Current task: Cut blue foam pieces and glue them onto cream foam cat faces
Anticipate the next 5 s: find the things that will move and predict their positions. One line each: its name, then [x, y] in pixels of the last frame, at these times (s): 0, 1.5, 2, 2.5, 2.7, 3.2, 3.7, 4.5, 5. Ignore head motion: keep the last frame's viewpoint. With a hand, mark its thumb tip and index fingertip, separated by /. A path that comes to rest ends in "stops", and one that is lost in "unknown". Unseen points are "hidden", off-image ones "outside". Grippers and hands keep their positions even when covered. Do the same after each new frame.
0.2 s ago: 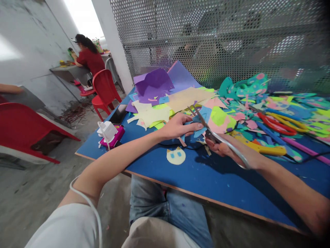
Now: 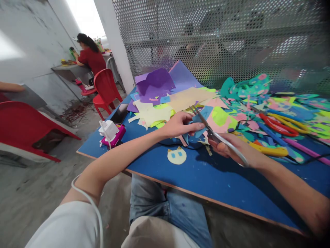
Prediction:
metal scissors: [210, 131] [212, 140] [226, 121] [213, 131] stops
small blue foam piece: [203, 117] [195, 138] [176, 91] [198, 105] [197, 108] [195, 106] [196, 109] [197, 116] [197, 114]
left hand: [208, 128]/[196, 130] [200, 137]/[201, 132] [181, 95]/[179, 91] [198, 108]/[194, 108] [200, 111]/[195, 116] [204, 110]/[195, 116] [202, 114]/[197, 121] [203, 122]/[193, 130] [204, 119]/[194, 128]
right hand: [215, 145]/[211, 148] [216, 152]/[219, 156] [221, 129]/[221, 140] [204, 139]/[210, 141] [202, 144]/[209, 143] [203, 142]/[212, 143] [203, 143]/[213, 142] [209, 148]/[212, 146] [203, 144]/[215, 148]

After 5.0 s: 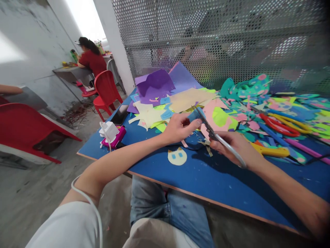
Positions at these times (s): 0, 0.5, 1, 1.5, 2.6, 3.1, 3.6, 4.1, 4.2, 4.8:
metal scissors: [212, 132] [213, 133] [211, 134] [211, 134] [212, 136] [235, 118] [226, 127] [234, 125] [232, 123] [212, 133]
small blue foam piece: [196, 115] [201, 117] [202, 119] [201, 125] [204, 131] [203, 121] [209, 129] [210, 130] [208, 122] [203, 115]
left hand: [204, 120]/[194, 129] [203, 120]/[194, 130] [202, 121]/[197, 132] [203, 124]/[198, 135] [206, 124]/[196, 138] [206, 121]/[200, 119] [211, 137]/[203, 123] [213, 134]/[203, 140] [210, 127]/[204, 133] [202, 119]/[196, 128]
right hand: [203, 145]/[215, 148] [206, 146]/[215, 147] [215, 148]/[213, 148] [204, 146]/[212, 149] [213, 145]/[209, 150] [218, 125]/[222, 133] [208, 135]/[213, 132] [211, 132]/[218, 133] [213, 131]/[216, 132] [202, 142]/[208, 142]

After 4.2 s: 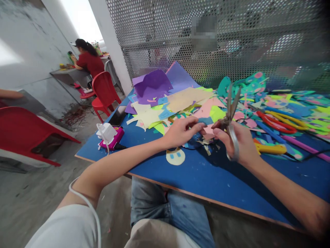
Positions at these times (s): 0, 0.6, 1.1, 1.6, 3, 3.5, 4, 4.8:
metal scissors: [229, 122] [210, 132] stops
small blue foam piece: [205, 121] [200, 114] [199, 114] [200, 113] [205, 117] [203, 121] [202, 120] [201, 119]
left hand: [208, 126]/[201, 133] [199, 119]/[194, 127] [201, 119]/[197, 126] [199, 115]/[195, 118] [208, 120]/[200, 122] [208, 124]/[199, 126] [209, 124]/[198, 126] [206, 121]/[197, 122]
right hand: [210, 130]/[213, 131] [200, 141]/[206, 141] [201, 141]/[211, 145] [199, 140]/[208, 141] [198, 139]/[207, 139] [206, 142]/[202, 142] [206, 143]/[205, 144] [208, 142]/[204, 144]

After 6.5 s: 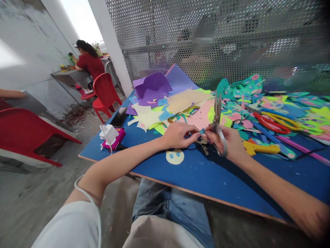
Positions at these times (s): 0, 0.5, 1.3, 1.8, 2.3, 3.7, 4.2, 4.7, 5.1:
metal scissors: [217, 125] [211, 127] [203, 134] [202, 133] [203, 134] [213, 129] [205, 135] stops
small blue foam piece: [202, 132] [190, 120] [194, 120] stops
left hand: [200, 135]/[197, 135] [191, 116]/[191, 125] [195, 122]/[194, 129] [196, 123]/[194, 130] [196, 125]/[194, 131] [192, 119]/[191, 127] [196, 123]/[194, 129] [195, 124]/[194, 134] [196, 125]/[195, 133]
right hand: [201, 133]/[206, 136] [199, 135]/[204, 137] [196, 144]/[200, 145] [198, 144]/[199, 146] [197, 145]/[203, 148] [200, 137]/[207, 138] [194, 143]/[202, 143] [196, 145]/[203, 146] [196, 146]/[208, 148]

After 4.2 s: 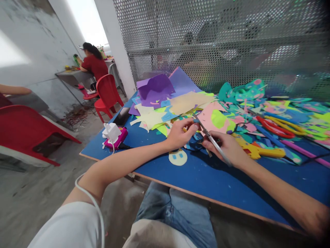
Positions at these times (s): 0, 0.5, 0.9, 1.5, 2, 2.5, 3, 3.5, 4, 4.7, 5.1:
left hand: [201, 124]/[198, 130] [200, 124]/[199, 135] [201, 125]/[199, 134] [199, 121]/[188, 132] [202, 124]/[195, 134] [205, 126]/[198, 135] [205, 126]/[194, 137] [201, 121]/[187, 131] [209, 126]/[194, 134] [206, 123]/[187, 131] [207, 127]/[189, 134]
right hand: [198, 144]/[206, 145] [200, 146]/[207, 148] [200, 147]/[212, 149] [202, 145]/[209, 147] [204, 148]/[208, 149] [208, 147]/[205, 149] [210, 148]/[206, 152] [206, 141]/[212, 145] [207, 148]/[209, 149] [206, 146]/[213, 151] [209, 148]/[206, 147]

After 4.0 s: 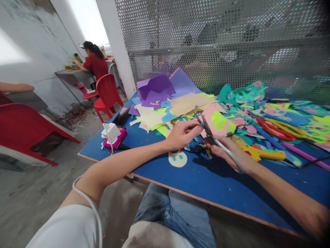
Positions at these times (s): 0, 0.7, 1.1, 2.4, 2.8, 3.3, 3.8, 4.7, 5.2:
metal scissors: [212, 138] [212, 138] [211, 137] [221, 132] [220, 132] [217, 135] [223, 130] [213, 135] [208, 138]
small blue foam piece: [202, 125] [200, 124] [202, 126] [207, 143] [205, 142] [205, 142] [208, 137] [198, 121] [198, 124]
left hand: [210, 128]/[194, 136] [208, 124]/[187, 132] [208, 129]/[189, 135] [205, 146]/[193, 143] [207, 146]/[192, 144] [207, 149]/[195, 149] [209, 136]/[201, 138] [199, 121]/[192, 130] [199, 126]/[192, 134]
right hand: [208, 150]/[210, 151] [207, 148]/[213, 153] [210, 150]/[206, 148] [204, 142]/[211, 144] [203, 142]/[208, 143] [201, 144]/[206, 144] [206, 140]/[212, 143] [203, 143]/[207, 145] [203, 149]/[203, 148]

